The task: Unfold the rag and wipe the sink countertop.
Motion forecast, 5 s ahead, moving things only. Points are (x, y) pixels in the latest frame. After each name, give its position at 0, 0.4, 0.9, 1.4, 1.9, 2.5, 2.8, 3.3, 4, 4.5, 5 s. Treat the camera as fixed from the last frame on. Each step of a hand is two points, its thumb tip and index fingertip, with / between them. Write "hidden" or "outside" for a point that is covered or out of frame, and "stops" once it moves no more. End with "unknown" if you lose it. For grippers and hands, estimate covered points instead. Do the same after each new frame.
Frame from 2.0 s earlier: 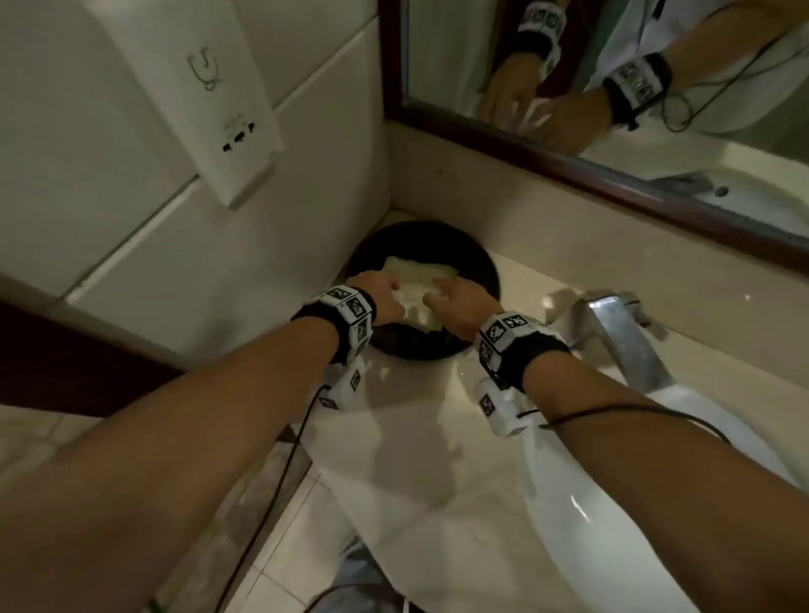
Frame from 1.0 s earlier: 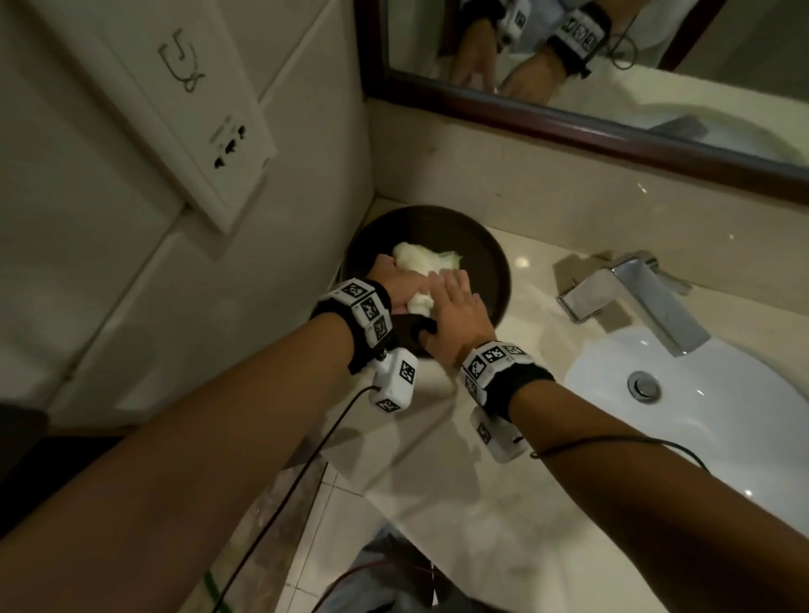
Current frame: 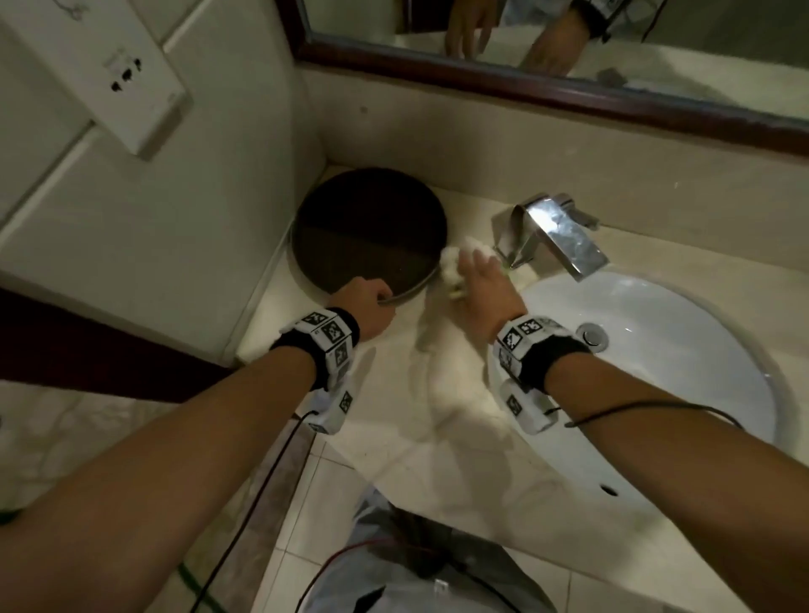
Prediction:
white rag with green trim: (465, 267) (455, 296) (443, 340) (446, 357) (456, 315) (415, 359) (427, 336) (319, 340) (365, 382) (424, 396) (432, 371)
left hand: (392, 309)/(392, 301) (367, 317)/(362, 283) (375, 330)/(365, 292) (364, 358)/(355, 328) (338, 386)/(328, 351) (324, 396)/(320, 357) (296, 403)/(296, 368) (238, 421)/(249, 394) (276, 409)/(287, 386) (337, 407)/(340, 362) (346, 392)/(352, 347)
right hand: (457, 300)/(461, 255) (446, 297)/(457, 271) (412, 356)/(431, 312) (411, 385)/(418, 343) (414, 333)/(435, 296) (380, 383)/(391, 339) (388, 352)/(410, 316) (281, 359)/(298, 321) (339, 408)/(344, 365) (382, 415)/(400, 372) (399, 390)/(411, 351)

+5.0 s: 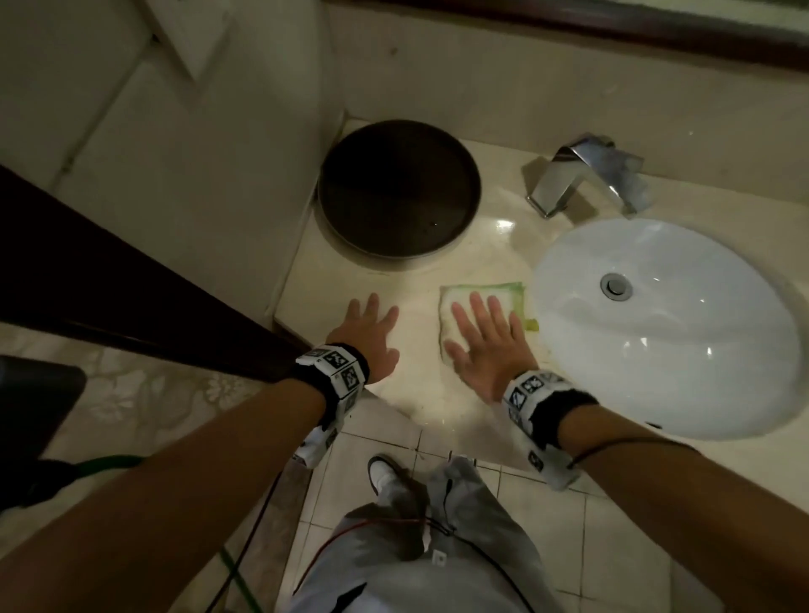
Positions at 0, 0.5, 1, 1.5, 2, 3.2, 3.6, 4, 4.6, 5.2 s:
white rag with green trim: (482, 321) (494, 276) (476, 348) (506, 287) (485, 360) (499, 402) (459, 398) (496, 413) (481, 404) (552, 415)
left hand: (394, 349)/(394, 305) (402, 356)/(395, 306) (395, 369)/(394, 306) stops
right hand: (450, 341)/(457, 304) (456, 288)/(470, 256) (441, 369)/(451, 329) (466, 302)/(482, 267) (450, 387)/(456, 342) (461, 418)/(482, 376) (415, 403)/(446, 369) (456, 426)/(480, 386) (437, 401)/(470, 369) (511, 404)/(543, 377)

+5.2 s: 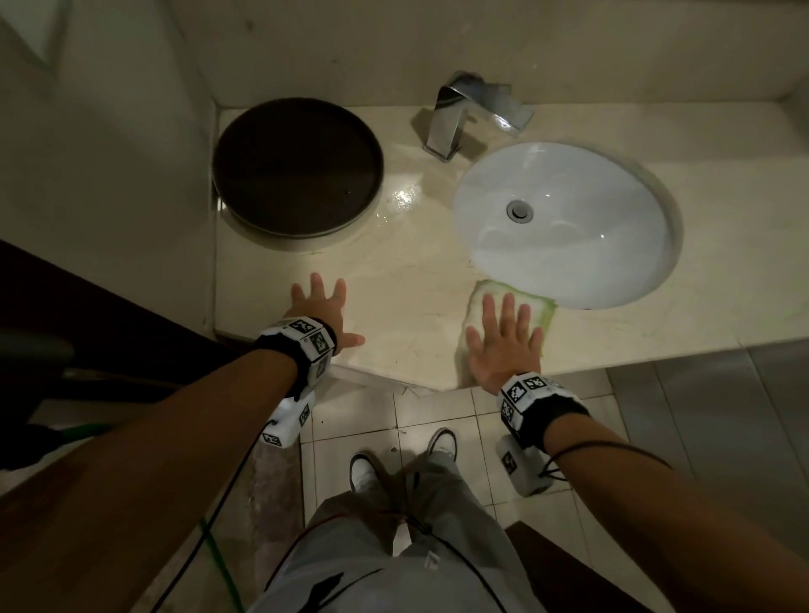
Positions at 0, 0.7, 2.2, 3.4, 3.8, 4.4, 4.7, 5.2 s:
white rag with green trim: (508, 325) (430, 288) (439, 186) (471, 320) (573, 341) (500, 324) (561, 324) (568, 335)
left hand: (363, 340)/(339, 280) (379, 326)/(338, 278) (381, 336)/(334, 280) (397, 326)/(379, 274) (458, 335)/(448, 272) stops
right hand: (472, 329)/(490, 297) (416, 322)/(404, 287) (432, 216)/(414, 187) (449, 353)/(441, 316) (542, 351)/(553, 319) (466, 334)/(477, 299) (531, 331)/(542, 300) (534, 333)/(549, 305)

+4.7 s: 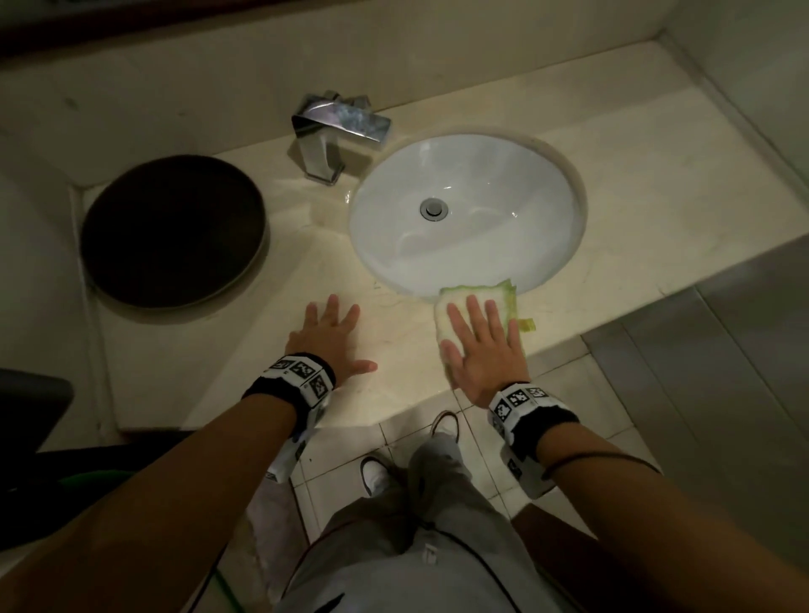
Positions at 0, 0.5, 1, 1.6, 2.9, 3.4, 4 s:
white rag with green trim: (478, 325) (486, 334) (472, 332) (546, 309) (615, 279) (637, 269) (632, 266)
left hand: (375, 365)/(354, 302) (375, 366)/(356, 303) (377, 365)/(355, 301) (478, 334)/(466, 304) (568, 327)/(546, 283) stops
right hand: (449, 340)/(454, 304) (451, 341)/(463, 308) (451, 363)/(448, 323) (515, 331)/(518, 293) (589, 307)/(585, 272) (610, 289)/(608, 257) (608, 288)/(603, 256)

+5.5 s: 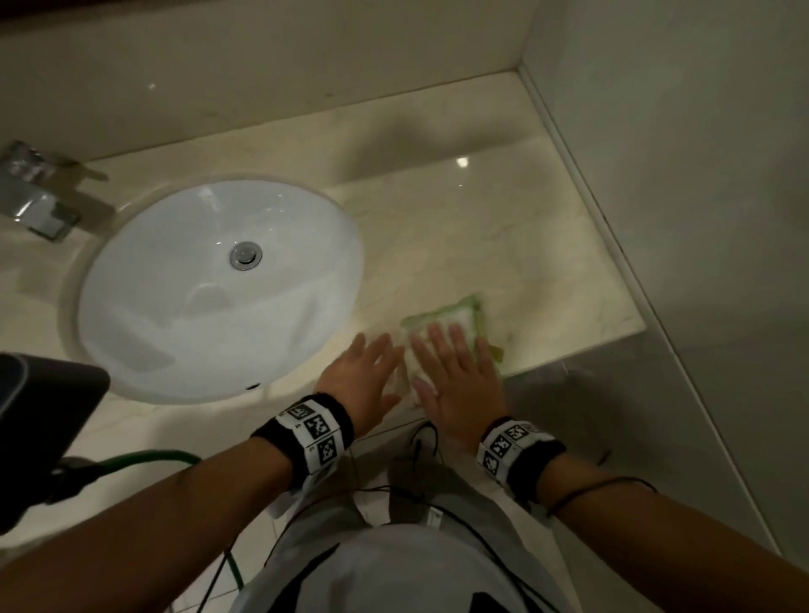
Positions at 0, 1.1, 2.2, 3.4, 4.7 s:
white rag with green trim: (446, 339) (493, 320) (579, 308) (574, 286) (390, 283)
left hand: (400, 393)/(402, 341) (412, 387)/(410, 341) (411, 387)/(408, 342) (411, 386)/(410, 342) (344, 365)/(356, 336)
right hand: (419, 379)/(418, 337) (469, 361)/(467, 322) (557, 336)/(555, 298) (535, 295)/(549, 264) (356, 303)/(356, 269)

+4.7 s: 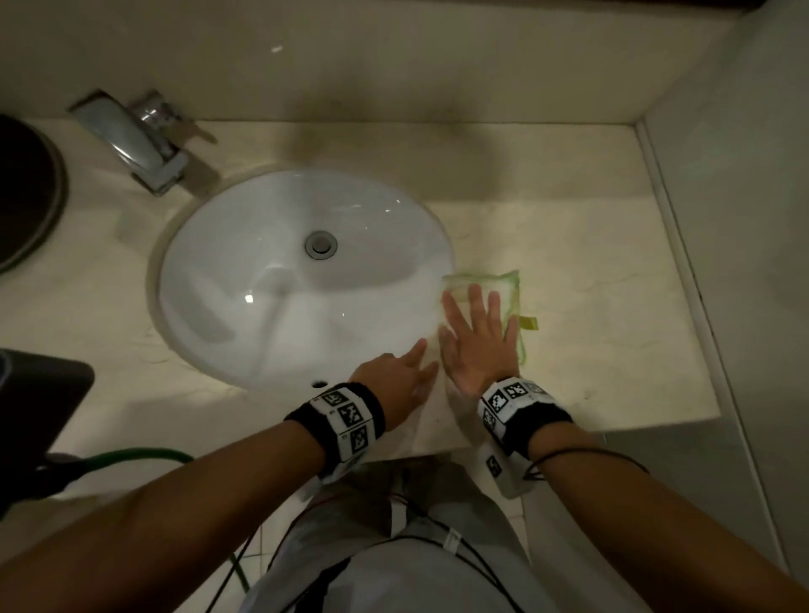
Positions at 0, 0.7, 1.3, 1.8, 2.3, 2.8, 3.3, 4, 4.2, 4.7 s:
white rag with green trim: (483, 316) (567, 308) (606, 294) (589, 298) (674, 322) (626, 281) (616, 263) (560, 270) (602, 255) (590, 253)
left hand: (422, 388)/(435, 359) (427, 393)/(436, 359) (504, 360)/(499, 311) (496, 374)/(493, 317) stops
right hand: (444, 327)/(448, 292) (527, 319)/(531, 288) (577, 307)/(581, 271) (555, 311)/(554, 278) (645, 336)/(640, 301) (589, 285)/(597, 253) (590, 274)/(582, 250) (532, 294)/(526, 258) (578, 266)/(571, 235) (558, 266)/(557, 232)

